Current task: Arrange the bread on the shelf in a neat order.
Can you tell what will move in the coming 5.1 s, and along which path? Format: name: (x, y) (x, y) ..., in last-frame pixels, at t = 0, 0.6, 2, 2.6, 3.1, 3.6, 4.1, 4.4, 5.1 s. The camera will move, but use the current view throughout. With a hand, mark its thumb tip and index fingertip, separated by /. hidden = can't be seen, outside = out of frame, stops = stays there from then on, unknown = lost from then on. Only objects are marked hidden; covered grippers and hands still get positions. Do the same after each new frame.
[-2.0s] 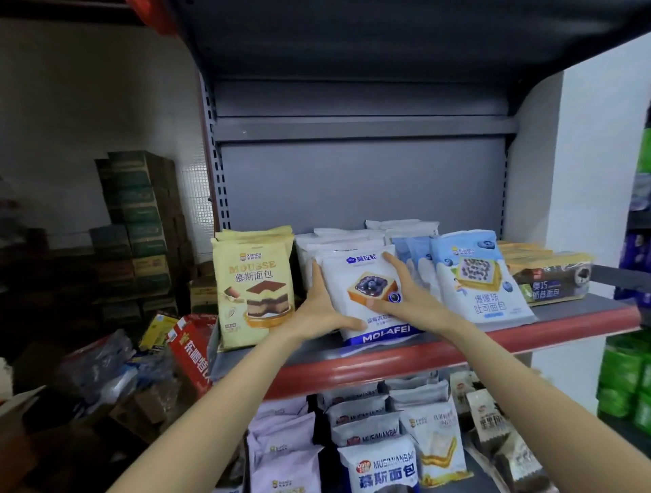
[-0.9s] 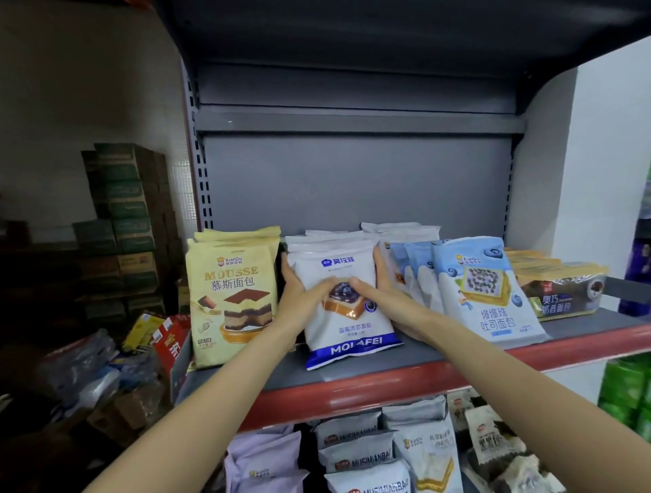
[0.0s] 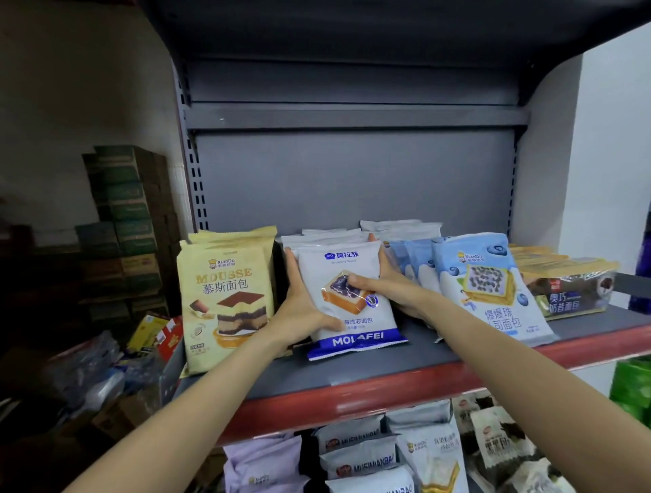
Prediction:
white and blue MOLAFEI blueberry bread packet: (346, 299) (351, 296) (358, 299) (357, 298) (360, 301) (358, 302) (358, 299) (352, 297) (345, 296)
left hand: (342, 323)/(282, 247) (355, 325)/(285, 242) (358, 323)/(293, 242) (359, 323)/(292, 241) (360, 324)/(296, 240) (357, 323)/(294, 241) (359, 321)/(290, 246) (364, 330)/(293, 243) (329, 332)/(285, 254)
right hand: (348, 282)/(365, 238) (357, 256)/(392, 196) (326, 243)/(308, 238) (313, 238)/(301, 236) (321, 232)/(305, 227) (325, 214)/(316, 207) (367, 292)/(397, 232) (351, 314)/(368, 242) (347, 338)/(358, 246)

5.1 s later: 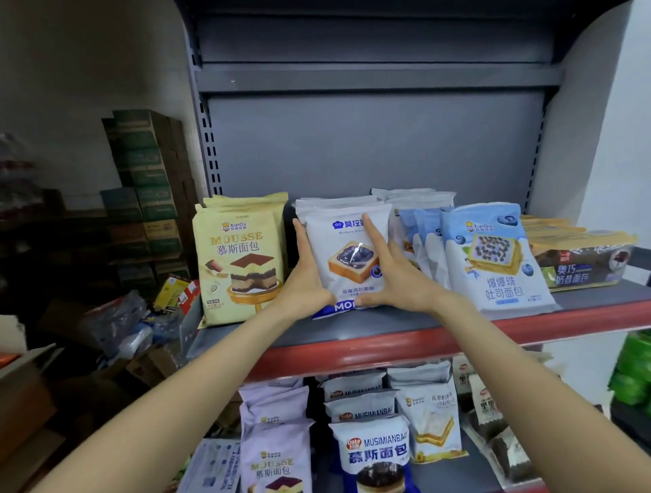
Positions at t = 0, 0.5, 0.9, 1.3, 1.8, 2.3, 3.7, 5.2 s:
light blue XianDu toast bread packet: (494, 258) (494, 258) (486, 258) (475, 257) (453, 257) (441, 251) (436, 253) (440, 265)
left hand: (335, 295)/(294, 219) (367, 275)/(345, 224) (499, 292)/(442, 238) (508, 299)/(441, 227) (470, 298)/(420, 222) (481, 283)/(402, 208) (456, 288)/(399, 214) (469, 248)/(459, 208)
right hand: (351, 300)/(365, 213) (409, 285)/(395, 247) (539, 286)/(539, 241) (522, 271)/(513, 220) (486, 285)/(480, 221) (466, 272)/(469, 211) (467, 294)/(476, 211) (432, 198)/(427, 196)

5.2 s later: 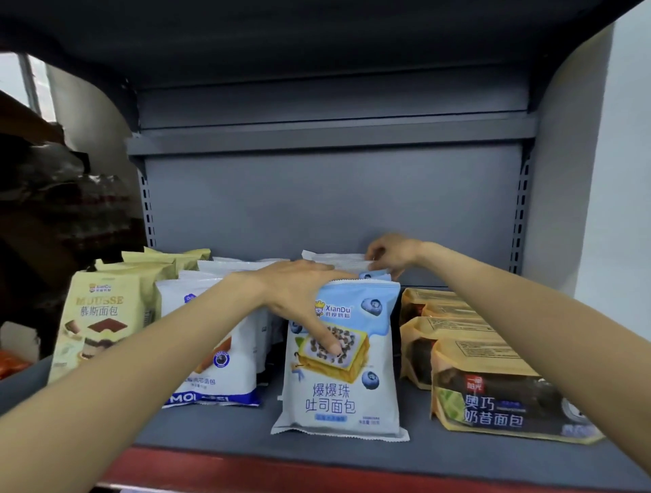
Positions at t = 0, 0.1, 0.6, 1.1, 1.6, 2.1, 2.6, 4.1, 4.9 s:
light blue XianDu toast bread packet: (340, 357) (338, 359) (338, 359) (339, 359) (339, 360) (340, 360) (340, 359) (349, 347) (343, 351)
left hand: (344, 347)/(361, 289) (343, 346)/(362, 288) (348, 354)/(374, 269) (351, 387)/(375, 294) (353, 388)/(334, 292) (353, 390)/(336, 295) (351, 387)/(336, 298) (350, 375)/(312, 282) (335, 420)/(296, 301)
right hand: (367, 267)/(366, 263) (366, 262)/(363, 260) (370, 255)/(362, 247) (381, 256)/(369, 256) (383, 263)/(377, 258) (363, 265)/(365, 264) (375, 262)/(375, 261) (363, 361)/(372, 258) (361, 422)/(372, 329)

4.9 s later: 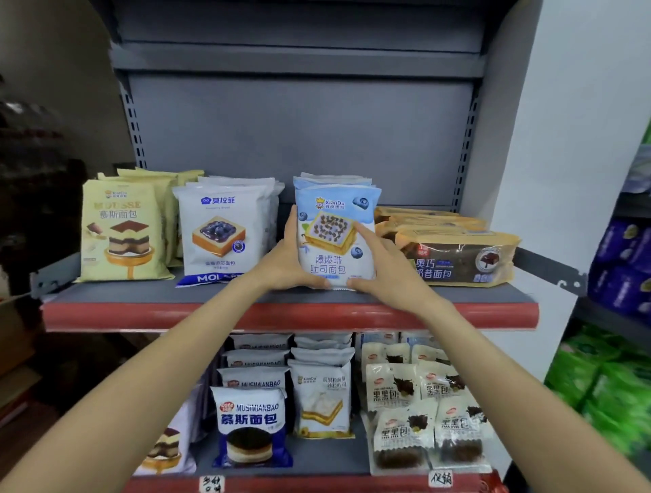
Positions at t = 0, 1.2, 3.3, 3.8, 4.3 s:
left hand: (329, 284)/(295, 204) (461, 269)/(424, 212) (456, 266)/(451, 226) stops
right hand: (348, 280)/(355, 220) (482, 266)/(474, 226) (403, 221)/(385, 215) unknown

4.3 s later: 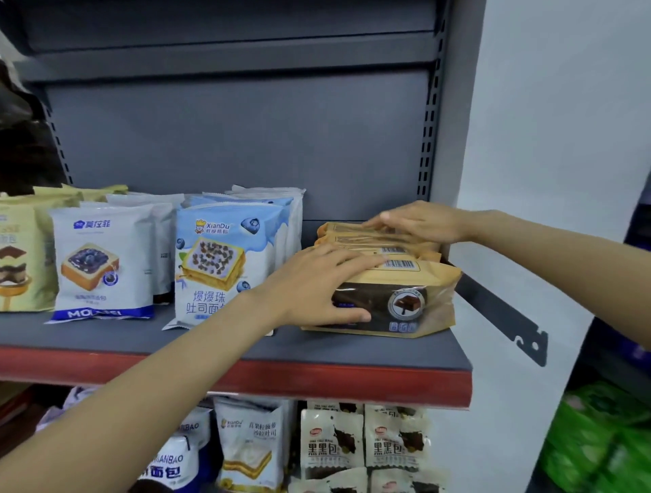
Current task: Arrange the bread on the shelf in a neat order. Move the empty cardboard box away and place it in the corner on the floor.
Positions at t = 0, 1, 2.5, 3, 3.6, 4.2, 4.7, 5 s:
left hand: (370, 309)/(381, 251) (361, 306)/(321, 234) outside unknown
right hand: (380, 220)/(367, 233) (418, 314)/(405, 264) unknown

